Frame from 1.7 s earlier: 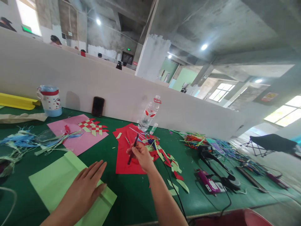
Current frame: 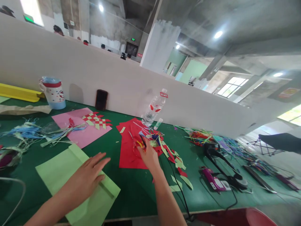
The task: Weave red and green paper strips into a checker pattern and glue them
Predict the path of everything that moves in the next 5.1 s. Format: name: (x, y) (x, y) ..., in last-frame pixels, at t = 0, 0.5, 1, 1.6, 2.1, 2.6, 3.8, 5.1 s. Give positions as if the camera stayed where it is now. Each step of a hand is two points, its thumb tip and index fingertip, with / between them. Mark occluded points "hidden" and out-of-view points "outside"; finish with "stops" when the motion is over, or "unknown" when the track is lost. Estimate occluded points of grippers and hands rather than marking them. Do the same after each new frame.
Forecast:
light green paper sheet: (78, 186) (75, 184) (76, 185) (83, 188) (90, 191) (101, 187) (98, 196) (93, 195)
slim pink craft knife: (143, 142) (132, 193) (132, 197) (123, 185) (140, 170) hidden (140, 172) (118, 190)
left hand: (103, 172)/(110, 158) (103, 213)/(113, 184) (105, 211)/(114, 183) (74, 155)/(85, 145) (82, 165)/(77, 169) (83, 159)/(82, 162) (89, 205)/(95, 183) unknown
right hand: (139, 147)/(140, 140) (136, 199)/(130, 186) (133, 204)/(129, 191) (122, 191)/(119, 185) (130, 174)/(131, 176) unknown

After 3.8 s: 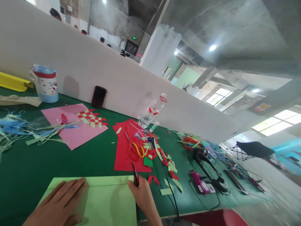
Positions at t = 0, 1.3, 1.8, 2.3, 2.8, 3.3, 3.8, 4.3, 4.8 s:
light green paper sheet: (92, 202) (87, 201) (84, 204) (73, 214) (69, 205) (72, 202) (72, 201) (72, 197) (72, 196)
slim pink craft knife: (135, 176) (112, 193) (125, 191) (129, 207) (141, 217) outside outside (124, 223) (124, 218)
right hand: (130, 181)/(134, 186) (117, 196)/(114, 175) (132, 194)/(125, 175) (125, 202)/(117, 193) (136, 221)/(136, 203) outside outside outside (133, 224)/(127, 221)

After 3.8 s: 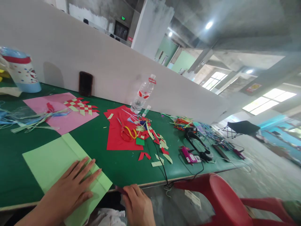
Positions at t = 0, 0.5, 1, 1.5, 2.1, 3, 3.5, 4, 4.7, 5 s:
slim pink craft knife: (121, 191) (119, 188) (119, 185) (119, 182) (115, 195) (116, 180) (116, 179) (114, 176) (112, 173) (110, 173)
left hand: (93, 190)/(102, 171) (92, 190)/(102, 171) (94, 193)/(102, 172) (96, 192)/(102, 172) (96, 192)/(98, 169) (94, 192)/(99, 170) (96, 193)/(99, 170) (97, 194)/(99, 170) (97, 195)/(100, 170) (97, 192)/(99, 168)
right hand: (129, 196)/(122, 192) (127, 194)/(121, 191) (127, 188)/(122, 186) (127, 184)/(122, 182) (124, 194)/(121, 193) (123, 181)/(119, 180) (123, 179)/(118, 179) (121, 177)/(116, 176) (118, 173)/(114, 173) (116, 172)/(112, 172)

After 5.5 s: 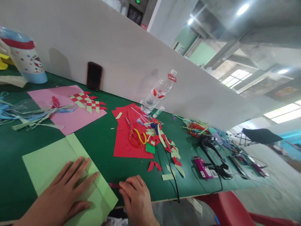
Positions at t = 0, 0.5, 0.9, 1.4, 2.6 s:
slim pink craft knife: (116, 186) (116, 184) (115, 184) (112, 181) (107, 174)
left hand: (92, 203)/(98, 175) (93, 204)/(95, 167) (94, 203)/(96, 167) stops
right hand: (124, 187)/(119, 186) (123, 185)/(118, 184) (121, 184)/(117, 183) (118, 182)/(115, 180) (113, 175)/(110, 174)

